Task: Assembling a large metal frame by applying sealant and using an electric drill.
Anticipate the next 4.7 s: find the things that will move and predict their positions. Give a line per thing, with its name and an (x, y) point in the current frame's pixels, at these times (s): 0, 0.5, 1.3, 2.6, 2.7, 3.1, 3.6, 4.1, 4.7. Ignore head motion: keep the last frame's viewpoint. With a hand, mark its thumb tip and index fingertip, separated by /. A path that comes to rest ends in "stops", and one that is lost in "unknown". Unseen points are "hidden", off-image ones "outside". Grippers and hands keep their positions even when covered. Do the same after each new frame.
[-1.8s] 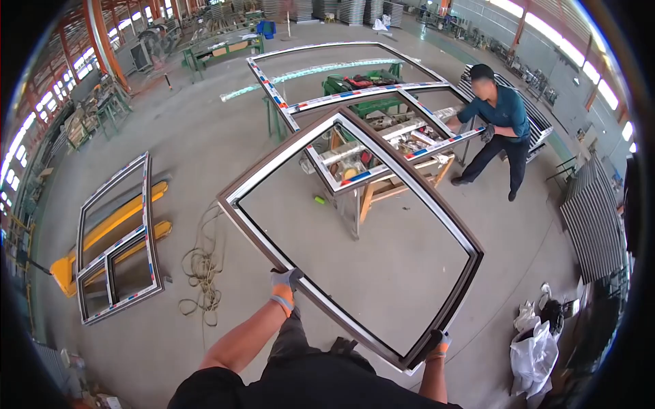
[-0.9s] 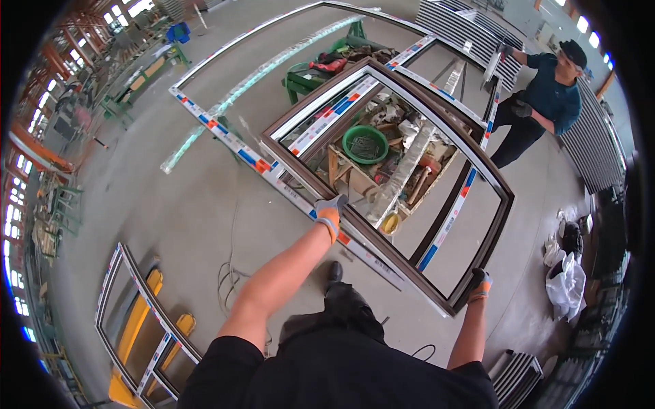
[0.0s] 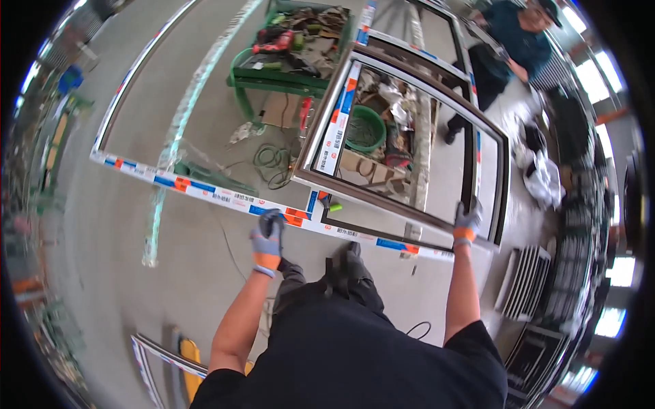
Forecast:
red-handled caulking gun with white cartridge: (305, 116) (305, 116) (305, 104) (406, 363) (414, 381) (429, 391) (462, 342) (494, 320) (499, 306)
left hand: (276, 221)/(275, 216) (246, 184)/(241, 178) (311, 117)/(309, 125) (319, 337)/(326, 329) (346, 323)/(348, 322) (432, 355)/(435, 352) (465, 327)/(463, 321) (492, 296)/(487, 295) (500, 284)/(491, 284)
right hand: (462, 203)/(475, 197) (399, 170)/(404, 164) (415, 248)/(419, 243) (351, 380)/(376, 356) (360, 405)/(387, 383) outside/(385, 403) (413, 394)/(418, 379) (469, 367)/(467, 359) (486, 354)/(476, 348)

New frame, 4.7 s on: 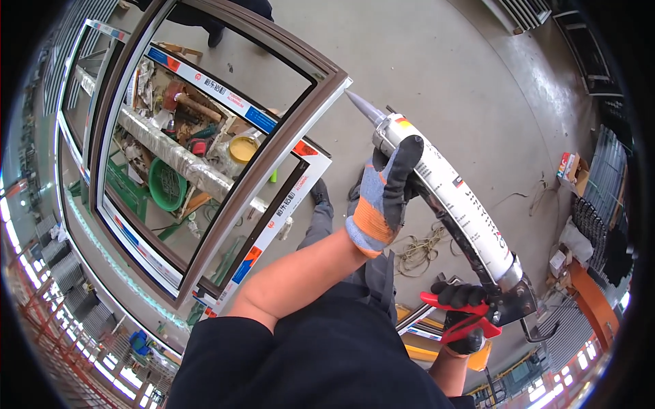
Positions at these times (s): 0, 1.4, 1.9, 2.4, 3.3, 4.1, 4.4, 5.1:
red-handled caulking gun with white cartridge: (455, 204) (458, 182) (450, 181) (446, 186) (441, 187) (430, 205) (420, 214) (396, 233)
left hand: (414, 140)/(412, 135) (394, 115)/(411, 114) (386, 106)/(394, 102) (380, 108)/(391, 105) (375, 112)/(391, 108) (359, 125)/(377, 118) (350, 135)/(370, 127) (332, 154)/(356, 143)
right hand: (474, 336)/(470, 298) (484, 346)/(481, 306) (473, 359)/(475, 315) (457, 364)/(465, 324) (468, 365)/(452, 324) (441, 381)/(450, 339) (433, 386)/(442, 345) (400, 397)/(418, 358)

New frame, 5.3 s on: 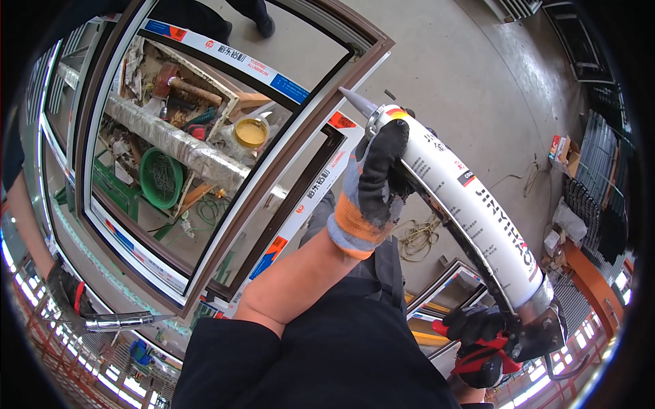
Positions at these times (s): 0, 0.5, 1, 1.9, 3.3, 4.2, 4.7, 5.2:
red-handled caulking gun with white cartridge: (470, 207) (455, 228) (436, 245) (404, 276) (339, 322) (320, 331) (291, 349) (296, 349)
left hand: (392, 126)/(410, 117) (375, 143)/(398, 133) (360, 160)/(385, 146) (333, 192)/(361, 172) (277, 245)/(306, 231) (250, 267)/(279, 257) (239, 283)/(258, 273) (242, 293)/(262, 283)
right hand: (489, 374)/(487, 335) (470, 385)/(472, 347) (448, 395)/(452, 357) outside/(422, 379) outside/(367, 396) outside/(376, 383) outside/(343, 398) outside/(368, 391)

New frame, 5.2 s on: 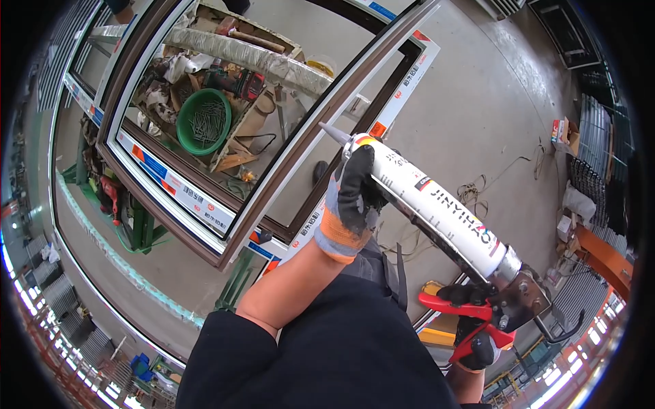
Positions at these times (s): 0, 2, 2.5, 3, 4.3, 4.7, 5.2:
red-handled caulking gun with white cartridge: (435, 213) (501, 203) (435, 149) (384, 104) (479, 247) (507, 226) (488, 212)
stained white rag: (184, 66) (184, 66) (184, 66) (188, 60) (353, 212) (394, 211) (447, 228)
left hand: (361, 148)/(378, 145) (243, 144)/(255, 146) (189, 83)/(183, 86) (179, 60)/(173, 63) (254, 178)/(322, 145) (333, 166)/(330, 145) (437, 175)/(439, 164)
right hand: (476, 342)/(505, 278) (532, 318)/(524, 294) (499, 269)/(478, 249) (468, 193)/(440, 178) (516, 328)/(519, 287) (529, 318)/(529, 284) (511, 312)/(510, 273)

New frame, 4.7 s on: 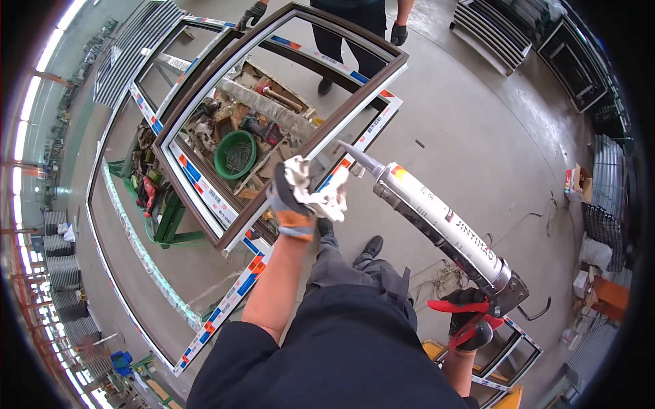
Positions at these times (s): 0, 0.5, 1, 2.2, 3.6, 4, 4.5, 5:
red-handled caulking gun with white cartridge: (445, 230) (414, 211) (384, 198) (380, 189) (384, 196) (383, 197) (376, 202) (368, 208)
stained white rag: (319, 191) (361, 208) (331, 176) (327, 168) (327, 174) (323, 167) (318, 170) (311, 176)
left hand: (294, 170)/(297, 159) (367, 181)/(378, 179) (342, 167)/(356, 166) (336, 159)/(351, 163) (342, 171)/(346, 159) (338, 183)/(339, 160) (335, 191)/(333, 165) (324, 172)/(335, 164)
right hand: (482, 327)/(482, 294) (445, 307)/(452, 275) (421, 290)/(421, 282) (411, 283)/(415, 277) (409, 290)/(416, 283) (410, 293)/(416, 285) (408, 296)/(415, 288) (404, 303)/(411, 293)

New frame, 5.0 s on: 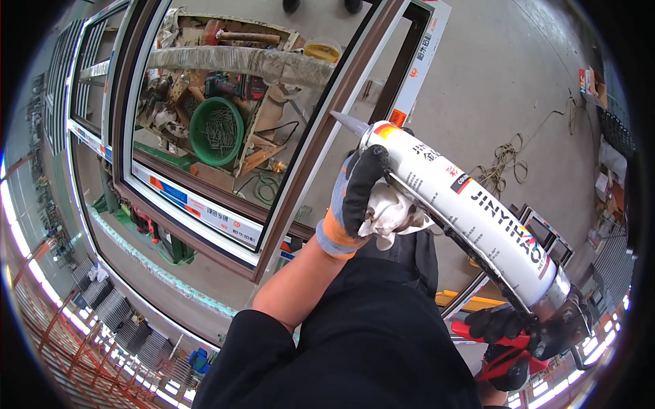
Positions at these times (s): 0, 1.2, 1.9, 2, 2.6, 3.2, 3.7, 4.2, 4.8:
red-handled caulking gun with white cartridge: (467, 213) (439, 244) (422, 258) (422, 258) (414, 266) (404, 278) (395, 286) (381, 299) (374, 307)
stained white rag: (391, 215) (368, 245) (355, 259) (356, 258) (348, 266) (341, 275) (339, 278) (326, 295) (324, 297)
left hand: (384, 162)/(389, 134) (354, 189)/(377, 173) (337, 208)/(368, 193) (338, 209)/(365, 191) (328, 219)/(361, 195) (326, 232)/(350, 217) (333, 244)/(336, 219) (312, 262)/(327, 243) (311, 271)/(322, 244)
right hand: (512, 333)/(511, 302) (493, 349)/(496, 317) (482, 350)/(485, 318) (478, 353)/(483, 320) (467, 361)/(474, 330) (460, 366)/(468, 334) (450, 371)/(459, 340) (441, 377)/(451, 346) (430, 383)/(442, 354)

